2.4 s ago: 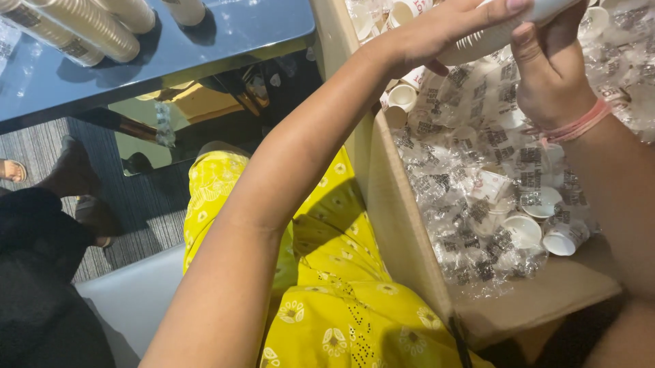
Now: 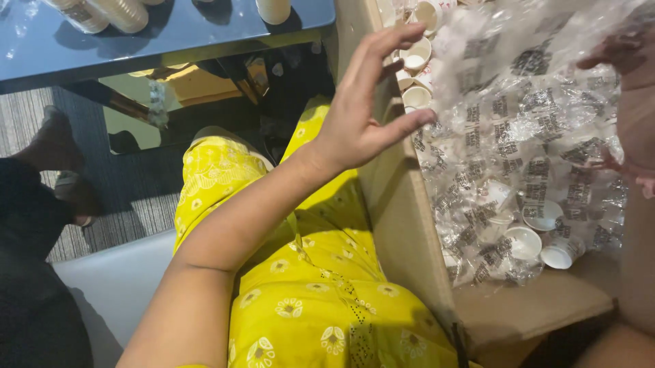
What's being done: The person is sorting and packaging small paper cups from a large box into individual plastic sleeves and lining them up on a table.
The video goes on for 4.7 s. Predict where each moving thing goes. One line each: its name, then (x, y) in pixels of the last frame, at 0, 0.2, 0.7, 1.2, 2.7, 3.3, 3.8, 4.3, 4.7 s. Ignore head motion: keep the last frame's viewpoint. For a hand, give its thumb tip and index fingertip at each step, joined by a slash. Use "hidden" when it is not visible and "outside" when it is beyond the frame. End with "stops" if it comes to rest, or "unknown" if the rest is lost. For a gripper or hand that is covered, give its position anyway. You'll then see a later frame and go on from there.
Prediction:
tall stack of paper cups: (273, 10) (273, 10) (273, 10) (273, 10) (273, 10) (273, 10) outside outside outside
clear printed plastic sleeve: (532, 43) (525, 49) (503, 46) (542, 83) outside outside outside outside outside
left hand: (420, 107)/(406, 36) (453, 99)/(450, 68) (442, 11)/(437, 21) (468, 66)/(473, 43) outside outside outside outside outside
right hand: (616, 82)/(590, 75) (630, 71)/(604, 69) (577, 56)/(584, 64) (551, 89)/(550, 83) outside outside outside outside outside

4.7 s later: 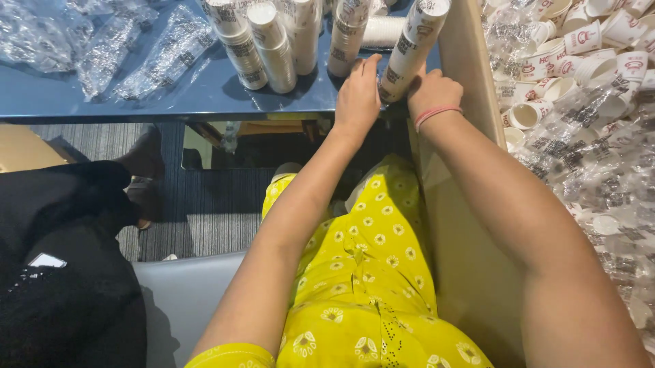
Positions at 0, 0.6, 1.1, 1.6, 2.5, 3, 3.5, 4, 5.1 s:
tall stack of paper cups: (412, 49) (384, 46) (349, 90) (319, 108) (298, 131) (270, 136) (277, 130) (219, 81) (229, 67)
clear printed plastic sleeve: (412, 49) (380, 38) (348, 75) (328, 88) (306, 118) (278, 127) (286, 122) (220, 80) (229, 67)
bunch of empty plastic sleeves: (599, 164) (599, 164) (599, 164) (599, 164) (599, 164) (599, 164) (599, 164) (599, 164) outside
left hand: (371, 82)/(373, 64) (391, 66)/(371, 32) (345, 91)/(383, 76) (337, 105)/(380, 95) (349, 117)/(364, 107) (332, 129)/(341, 109) (361, 123)/(351, 104) (255, 95)/(216, 91) (454, 145)/(464, 108)
right hand: (421, 79)/(429, 75) (383, 108)/(388, 31) (372, 103)/(391, 84) (394, 122)/(415, 128) (385, 149)/(375, 153) (374, 187)/(377, 174) (382, 150)/(400, 151) (367, 186)/(360, 167) (597, 245)/(588, 225)

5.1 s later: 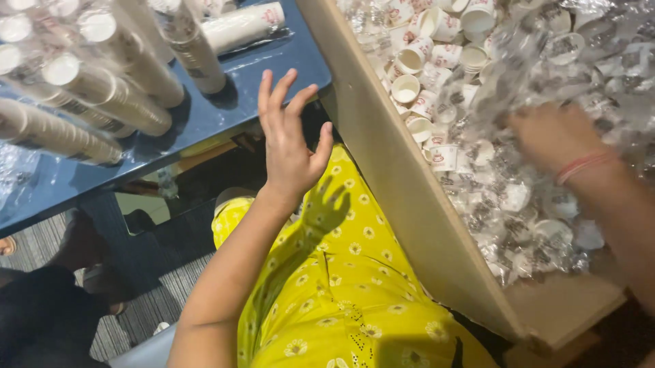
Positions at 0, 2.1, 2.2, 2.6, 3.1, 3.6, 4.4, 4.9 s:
bunch of empty plastic sleeves: (548, 102) hidden (602, 86) (629, 59) stops
short stack of paper cups: hidden (494, 47) (497, 46) (490, 69) (488, 88) (517, 65) (491, 73) (472, 69)
white paper cup with red print: hidden hidden hidden (492, 125) (535, 80) hidden hidden hidden
left hand: (324, 121)/(306, 85) (496, 74)/(495, 42) (491, 72)/(489, 53) (493, 76)/(519, 40) (482, 120)/(532, 59) (518, 94)/(522, 48) (518, 86)/(521, 47) (482, 74)/(477, 66)

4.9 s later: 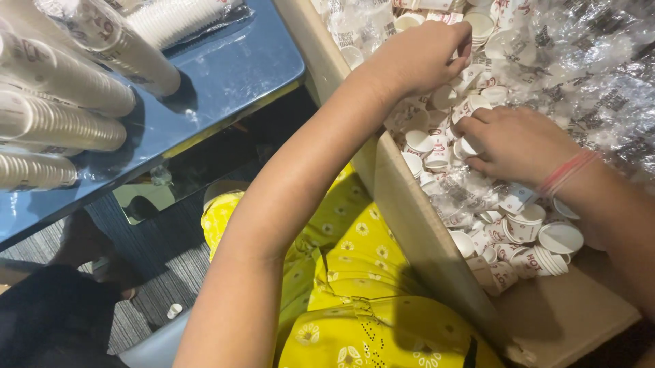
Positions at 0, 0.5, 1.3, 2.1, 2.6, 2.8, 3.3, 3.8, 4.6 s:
short stack of paper cups: (455, 53) (454, 52) (464, 69) (470, 70) (468, 51) (454, 31) (464, 66) (456, 52) (465, 70)
white paper cup with red print: hidden (435, 161) (494, 94) hidden hidden hidden hidden hidden hidden
white paper cup with red print: hidden hidden hidden hidden (419, 148) (544, 26) hidden hidden hidden
white paper cup with red print: hidden hidden hidden hidden hidden hidden hidden (476, 104) (492, 62)
left hand: (466, 59)/(460, 49) (461, 63)/(458, 46) (490, 89)/(494, 35) (479, 106)/(497, 36) (496, 75)/(499, 24) (471, 53)/(471, 10) (489, 103)/(497, 46) (479, 68)/(470, 27) (487, 96)/(506, 25)
right hand: (469, 163)/(471, 138) (436, 171)/(436, 138) (487, 103)/(493, 61) (483, 97)/(483, 89) (435, 162)/(421, 140) (531, 57)/(527, 50) (476, 103)/(463, 89) (452, 139)/(472, 121) (503, 72)/(520, 50)

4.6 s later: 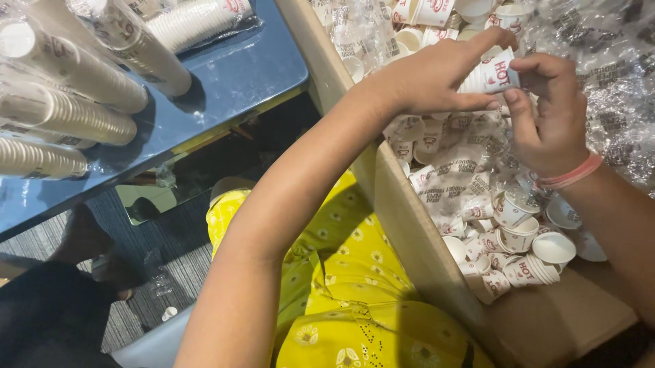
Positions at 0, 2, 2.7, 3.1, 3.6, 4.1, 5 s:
short stack of paper cups: (473, 80) hidden (465, 63) (477, 67) (475, 68) (475, 53) (470, 54)
right hand: (509, 82)/(526, 62) (449, 115)/(452, 80) (529, 58)/(555, 35) (506, 83)/(528, 59) (502, 89)/(519, 69) (507, 83)/(518, 69) (458, 127)/(458, 101)

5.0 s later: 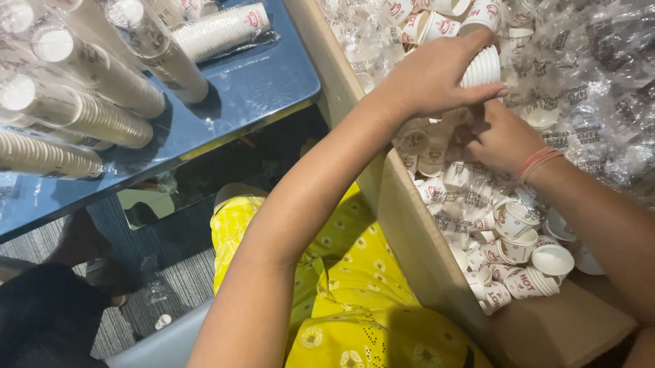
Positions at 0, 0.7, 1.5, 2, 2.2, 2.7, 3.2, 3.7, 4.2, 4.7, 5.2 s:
short stack of paper cups: (479, 68) (477, 73) (486, 69) (488, 73) (486, 71) (485, 74) (487, 72) (484, 36) (478, 47) (482, 77) (496, 82)
white paper cup with red print: hidden (520, 59) (519, 63) (523, 66) (526, 63) (517, 68) (509, 69) hidden hidden hidden hidden
few nested paper cups: hidden hidden hidden hidden hidden hidden hidden hidden hidden (540, 53) (518, 79)
left hand: (504, 89)/(497, 39) (507, 94)/(498, 48) (507, 96)/(515, 46) (511, 96)/(513, 53) (513, 93)/(518, 45) (511, 97)/(511, 59) (511, 99)/(522, 45) (505, 50)/outside (502, 64)/(496, 26) (503, 98)/(511, 42) (506, 110)/(523, 52)
right hand: (463, 138)/(464, 113) (532, 78)/(514, 70) (521, 83)/(518, 82) (522, 84)/(521, 88) (541, 77)/(529, 79) (536, 83)/(527, 88) (527, 88)/(522, 87) (453, 143)/(438, 110) (490, 104)/(480, 91) (576, 64)/(588, 66) (518, 100)/(543, 89)

